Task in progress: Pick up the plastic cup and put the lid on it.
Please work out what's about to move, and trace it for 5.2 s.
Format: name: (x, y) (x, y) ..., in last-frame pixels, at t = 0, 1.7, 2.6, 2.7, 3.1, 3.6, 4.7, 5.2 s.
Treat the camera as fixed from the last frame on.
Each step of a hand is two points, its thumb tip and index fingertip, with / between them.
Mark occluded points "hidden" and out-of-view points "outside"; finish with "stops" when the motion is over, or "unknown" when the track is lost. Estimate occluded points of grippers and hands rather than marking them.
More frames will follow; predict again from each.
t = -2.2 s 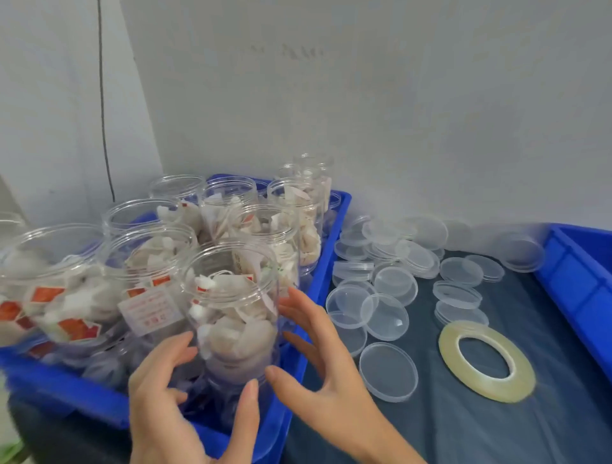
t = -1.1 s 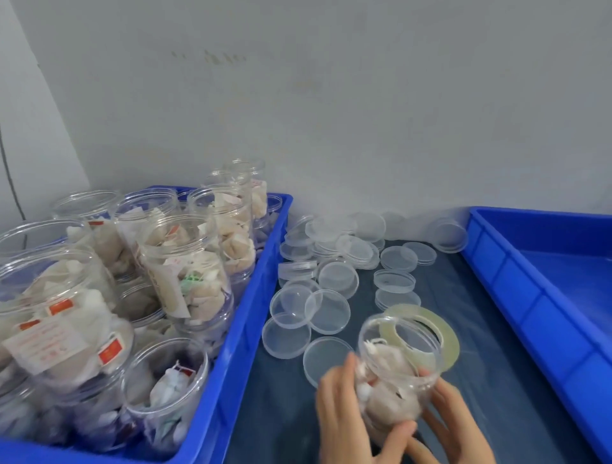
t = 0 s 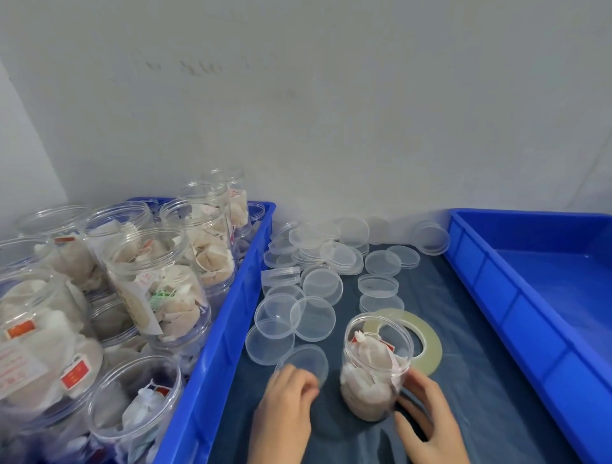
clear plastic cup of tea bags with red tags: (374, 371) hidden hidden hidden hidden hidden (378, 333) (378, 333)
translucent round plastic lid: (303, 366) (362, 345) hidden hidden hidden hidden (380, 310) (380, 310)
yellowish roll of clear tape: (404, 342) (404, 342) (404, 342) (404, 342) (404, 342) hidden (436, 361) (443, 366)
right hand: (397, 417)/(394, 369) (343, 374)/(323, 346) unknown

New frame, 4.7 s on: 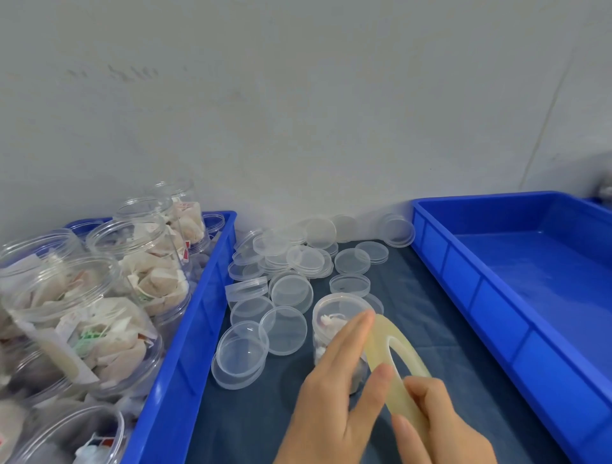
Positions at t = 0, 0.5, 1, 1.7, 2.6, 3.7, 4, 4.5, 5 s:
yellowish roll of clear tape: (400, 371) (410, 371) (425, 393) (433, 387) (458, 358) (443, 354) (435, 346) (421, 339) (394, 344)
left hand: (395, 362)/(376, 303) (378, 369)/(375, 343) (376, 381)/(378, 400) (380, 388)/(381, 391) (325, 359)/(324, 367) (315, 351)/(314, 362) (317, 344)/(316, 351) (312, 324)/(319, 305) (375, 356)/(329, 308)
right hand: (394, 438)/(391, 381) (375, 386)/(399, 386) (376, 456)/(399, 424) (372, 436)/(402, 410) (406, 359)/(390, 315) (391, 341)/(379, 312) (387, 334)/(373, 313) (383, 322)/(367, 318) (371, 356)/(392, 299)

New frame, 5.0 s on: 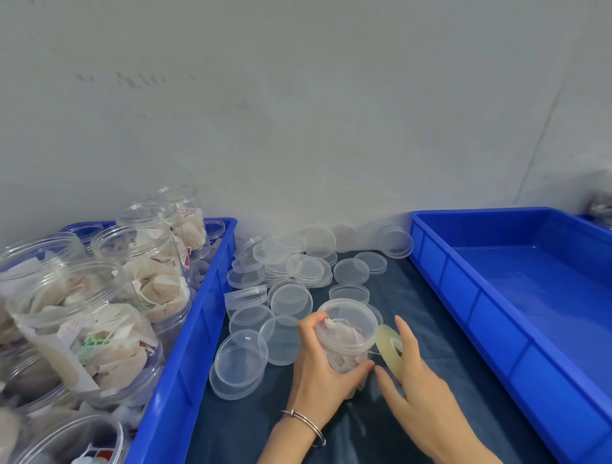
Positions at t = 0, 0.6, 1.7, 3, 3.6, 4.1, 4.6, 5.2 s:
clear plastic cup of tea bags with red tags: (345, 349) (343, 363) (343, 388) (339, 389) (345, 383) (328, 374) (325, 373) (342, 351)
translucent round plastic lid: (346, 323) (344, 333) (342, 358) (341, 356) (344, 341) (323, 341) (324, 340) (335, 320)
yellowish roll of clear tape: (396, 356) (440, 348) (417, 336) (386, 316) (400, 321) (389, 322) (392, 319) (417, 329)
left hand: (376, 367)/(331, 318) (366, 387)/(329, 314) (339, 413)/(322, 339) (352, 385)/(361, 318) (383, 363)/(371, 329) (364, 343)/(359, 334) (373, 362)/(364, 349) (363, 325)/(362, 322)
right hand: (372, 367)/(394, 310) (439, 384)/(469, 386) (405, 363)/(411, 363) (369, 329)/(394, 334) (392, 338)/(405, 344) (369, 340)/(385, 341) (366, 338)/(386, 340) (371, 332)/(393, 344)

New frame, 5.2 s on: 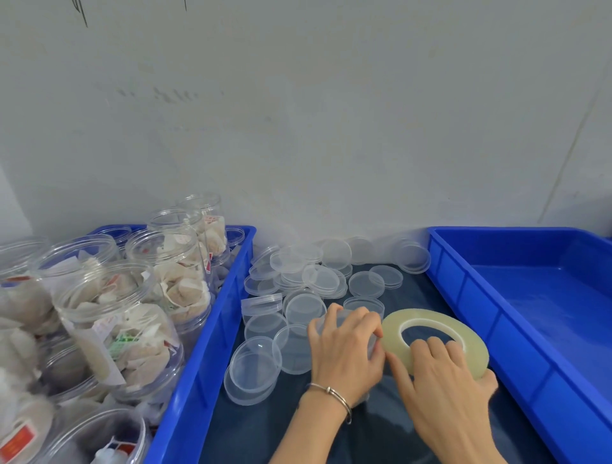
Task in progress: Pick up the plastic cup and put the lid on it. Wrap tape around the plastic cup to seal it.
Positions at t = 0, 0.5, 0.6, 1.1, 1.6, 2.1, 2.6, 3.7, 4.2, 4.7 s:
clear plastic cup of tea bags with red tags: (356, 364) (357, 356) (334, 332) (326, 334) (438, 300) (568, 324) (506, 289) stops
translucent round plastic lid: (350, 332) (352, 323) (324, 288) (322, 306) (429, 280) (572, 302) (510, 274) stops
yellowish roll of clear tape: (433, 346) (448, 350) (451, 370) (396, 375) (390, 371) stops
clear plastic cup of tea bags with green print: (120, 331) (120, 331) (120, 331) (120, 331) (120, 331) (120, 331) (120, 331) (125, 314) (246, 359) (348, 397)
translucent round plastic lid: (255, 364) (255, 364) (255, 364) (255, 364) (255, 364) (255, 364) (255, 364) (255, 364) (251, 368) (246, 373)
left hand: (378, 339)/(377, 336) (367, 315)/(367, 312) (352, 298)/(353, 295) (353, 321)/(350, 301) (455, 309)/(454, 267) (568, 364)/(567, 326) (528, 365)/(517, 321) unknown
right hand: (386, 346)/(408, 360) (390, 347)/(412, 373) (410, 375)/(434, 412) (356, 385)/(373, 380) (416, 322)/(441, 253) (545, 319)/(573, 325) (535, 313)/(545, 294) (153, 376)/(165, 313) unknown

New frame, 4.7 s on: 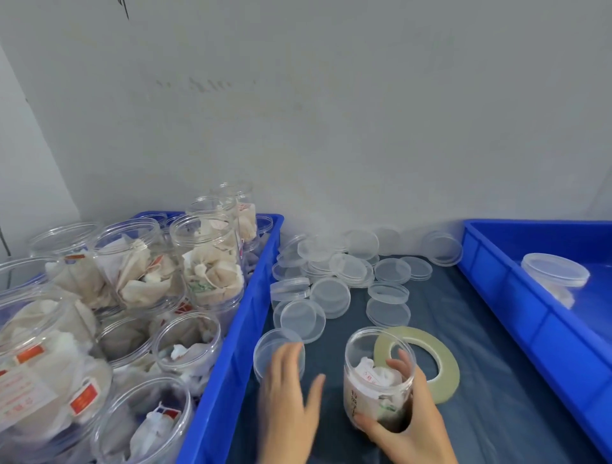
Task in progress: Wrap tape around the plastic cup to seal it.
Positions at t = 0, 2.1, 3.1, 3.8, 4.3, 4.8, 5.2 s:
yellowish roll of clear tape: (417, 364) (417, 364) (417, 364) (426, 353) (487, 357) (455, 329) (457, 341)
clear plastic cup of tea bags with green print: (379, 383) (382, 384) (385, 378) (386, 373) (396, 373) stops
translucent round plastic lid: (279, 353) (381, 349) (390, 344) (386, 346) (397, 344) stops
left hand: (296, 343)/(279, 309) (417, 436)/(393, 362) (399, 362)/(396, 319) (407, 403)/(387, 338) (376, 307)/(355, 271) (435, 307)/(433, 278) (404, 304)/(409, 302)
right hand: (351, 430)/(386, 354) (356, 365)/(344, 318) (350, 347)/(358, 311) (421, 366)/(416, 345) (494, 338)/(485, 354) (447, 352)/(446, 351) (434, 367)/(443, 369)

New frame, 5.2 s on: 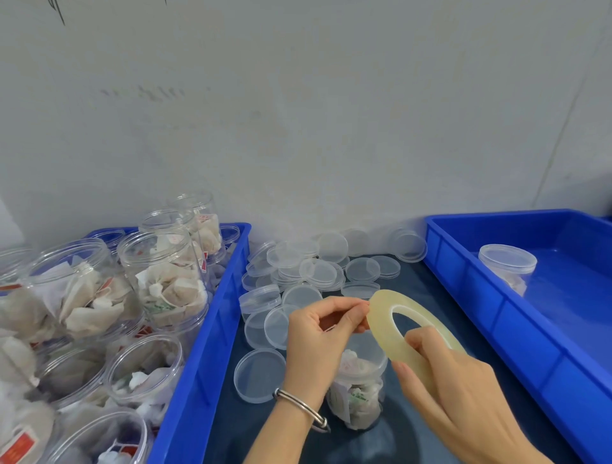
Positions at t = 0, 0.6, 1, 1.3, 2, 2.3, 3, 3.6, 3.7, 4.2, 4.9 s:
yellowish roll of clear tape: (417, 340) (423, 334) (430, 338) (484, 337) (449, 359) (449, 359) (447, 358) (442, 388) (453, 408) (472, 328) (377, 310)
clear plastic cup of tea bags with green print: (357, 381) (357, 381) (357, 381) (357, 381) (357, 381) (357, 381) (362, 374) (350, 377) (348, 379) (342, 378) (336, 381)
translucent round plastic lid: (359, 351) (359, 351) (359, 351) (359, 351) (359, 351) (359, 351) (364, 345) (349, 348) (347, 350) (343, 349) (334, 353)
left hand: (366, 307)/(371, 305) (369, 307)/(368, 311) (373, 316)/(375, 313) (357, 359)/(355, 369) (332, 393)/(331, 403) (334, 383)/(331, 393) (356, 384)/(349, 355) (362, 394)/(325, 346) (355, 397)/(322, 339) (348, 399)/(327, 329) (330, 404)/(321, 342)
right hand: (396, 369)/(406, 369) (390, 356)/(409, 354) (402, 353)/(417, 357) (424, 343)/(428, 279) (395, 365)/(379, 341) (395, 362)/(379, 343) (399, 360)/(382, 351) (437, 382)/(475, 408) (443, 374)/(488, 413) (441, 335)/(472, 349) (358, 326)/(375, 330)

